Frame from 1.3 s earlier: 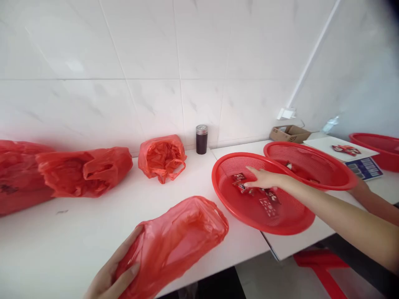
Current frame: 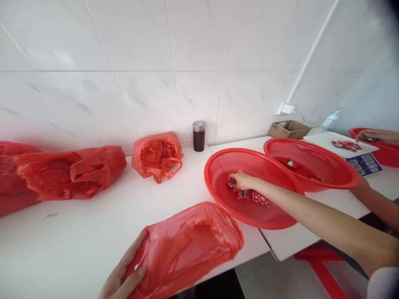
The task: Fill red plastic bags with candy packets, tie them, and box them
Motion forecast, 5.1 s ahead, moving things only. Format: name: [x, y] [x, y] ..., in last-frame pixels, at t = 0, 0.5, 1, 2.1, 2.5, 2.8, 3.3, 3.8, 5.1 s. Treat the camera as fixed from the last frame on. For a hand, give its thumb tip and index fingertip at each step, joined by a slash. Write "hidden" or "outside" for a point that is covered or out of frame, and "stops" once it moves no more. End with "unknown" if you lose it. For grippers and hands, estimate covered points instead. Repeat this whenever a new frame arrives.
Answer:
red plastic bag: hidden [179, 240] [169, 242] [151, 234] [144, 240] [130, 248] [122, 263] [116, 266] outside
handful of dark red candy packets: [239, 189] [240, 175] [174, 217] [167, 217] [162, 222] [158, 223] [124, 257] hidden hidden
red candy packet with pale dots: [261, 199] [261, 199] [261, 199] [256, 201] [173, 205] [152, 231] [135, 255] hidden hidden
right hand: [235, 193]/[230, 181] [235, 175]/[230, 170] [177, 220]/[169, 210] [256, 207]/[253, 199] [174, 209]/[176, 192] [193, 200]/[182, 191] [179, 246]/[171, 220] [164, 163]/[161, 154] [118, 198]/[112, 190]

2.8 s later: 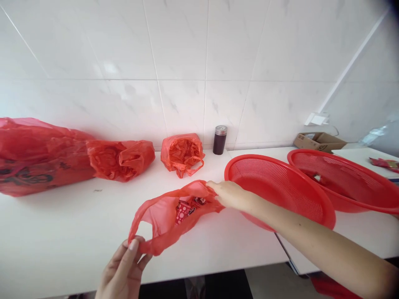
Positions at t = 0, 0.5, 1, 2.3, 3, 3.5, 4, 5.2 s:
red plastic bag: [173, 216] [171, 219] [186, 203] [164, 213] [173, 221] [174, 199] [184, 207] [26, 237]
handful of dark red candy packets: [190, 204] [170, 221] hidden hidden hidden hidden hidden hidden
red candy packet with pale dots: [183, 212] [174, 223] hidden hidden hidden hidden hidden hidden
left hand: [138, 239]/[139, 240] [118, 208]/[125, 201] [136, 176]/[142, 174] [161, 163]/[162, 178] [157, 183]/[163, 181] [144, 213]/[148, 224] [180, 203]/[183, 191] [108, 191]/[103, 182]
right hand: [215, 195]/[205, 185] [203, 230]/[196, 208] [200, 155]/[197, 148] [169, 176]/[166, 169] [164, 179]/[162, 183] [206, 177]/[208, 183] [206, 176]/[205, 181] [196, 145]/[194, 141]

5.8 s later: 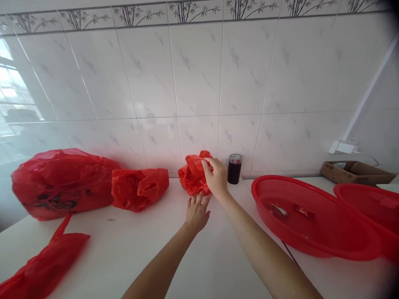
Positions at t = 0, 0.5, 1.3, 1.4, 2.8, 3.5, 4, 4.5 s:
red plastic bag: [198, 169] [206, 211] [222, 268] [217, 272] [210, 271] [221, 296] [217, 293] outside
red plastic colander basket: [309, 216] [309, 216] [309, 216] [309, 216] [309, 216] [306, 209] [291, 214] [278, 220]
handful of red and gold candy packets: [279, 211] [279, 211] [279, 211] [279, 211] [279, 211] [282, 208] [278, 213] [255, 221]
small red and gold candy packet: [304, 213] [304, 213] [304, 213] [304, 213] [304, 213] [299, 207] [295, 217] [291, 252]
right hand: [204, 163]/[201, 163] [247, 215]/[242, 211] [269, 244]/[254, 242] [253, 252]/[238, 250] [238, 250]/[230, 236] [272, 229]/[269, 213] [269, 233]/[260, 214] [249, 234]/[247, 208]

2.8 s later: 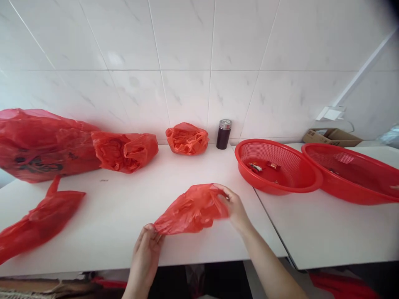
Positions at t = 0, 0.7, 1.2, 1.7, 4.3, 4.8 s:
red plastic bag: [192, 210] [200, 225] [197, 223] [202, 232] [191, 217] [195, 220]
red plastic colander basket: [277, 166] [277, 162] [266, 166] [259, 176] stops
handful of red and gold candy packets: [255, 167] [255, 163] [248, 168] [230, 177] [209, 205] [207, 208]
small red and gold candy packet: [273, 166] [272, 162] [266, 170] [259, 196] [227, 180] [225, 181]
left hand: [156, 225]/[155, 231] [177, 216]/[179, 203] [181, 219]/[177, 204] [178, 229]/[184, 213] [162, 226]/[164, 227] [164, 222]/[165, 216]
right hand: [215, 196]/[210, 187] [246, 180]/[246, 169] [243, 183]/[238, 170] [228, 186]/[229, 168] [228, 186]/[225, 184] [228, 191]/[224, 189]

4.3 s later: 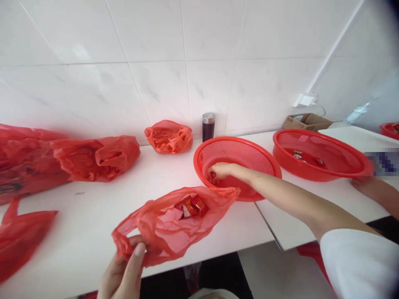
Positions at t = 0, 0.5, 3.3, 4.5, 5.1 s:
red plastic bag: [175, 223] [177, 227] [151, 233] [114, 251] [140, 230]
left hand: [140, 240]/[145, 239] [139, 238]/[143, 228] [74, 217]/[82, 220] [123, 180]/[128, 197] [122, 195]/[133, 190]
right hand: [215, 183]/[212, 180] [216, 187]/[212, 186] [186, 157]/[178, 155] [127, 202]/[120, 205] [132, 193]/[128, 192]

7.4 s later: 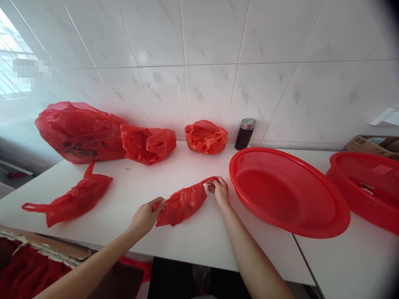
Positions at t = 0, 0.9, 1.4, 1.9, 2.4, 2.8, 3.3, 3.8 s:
red plastic bag: [183, 205] [178, 209] [180, 197] [180, 200] [176, 209] [133, 209] [86, 196] [78, 196]
right hand: [213, 178]/[211, 180] [197, 189]/[196, 194] [197, 190]/[198, 191] [201, 191]/[202, 189] [195, 196]/[201, 198] [203, 185]/[212, 190] [192, 195]/[201, 199] [191, 196]/[200, 200]

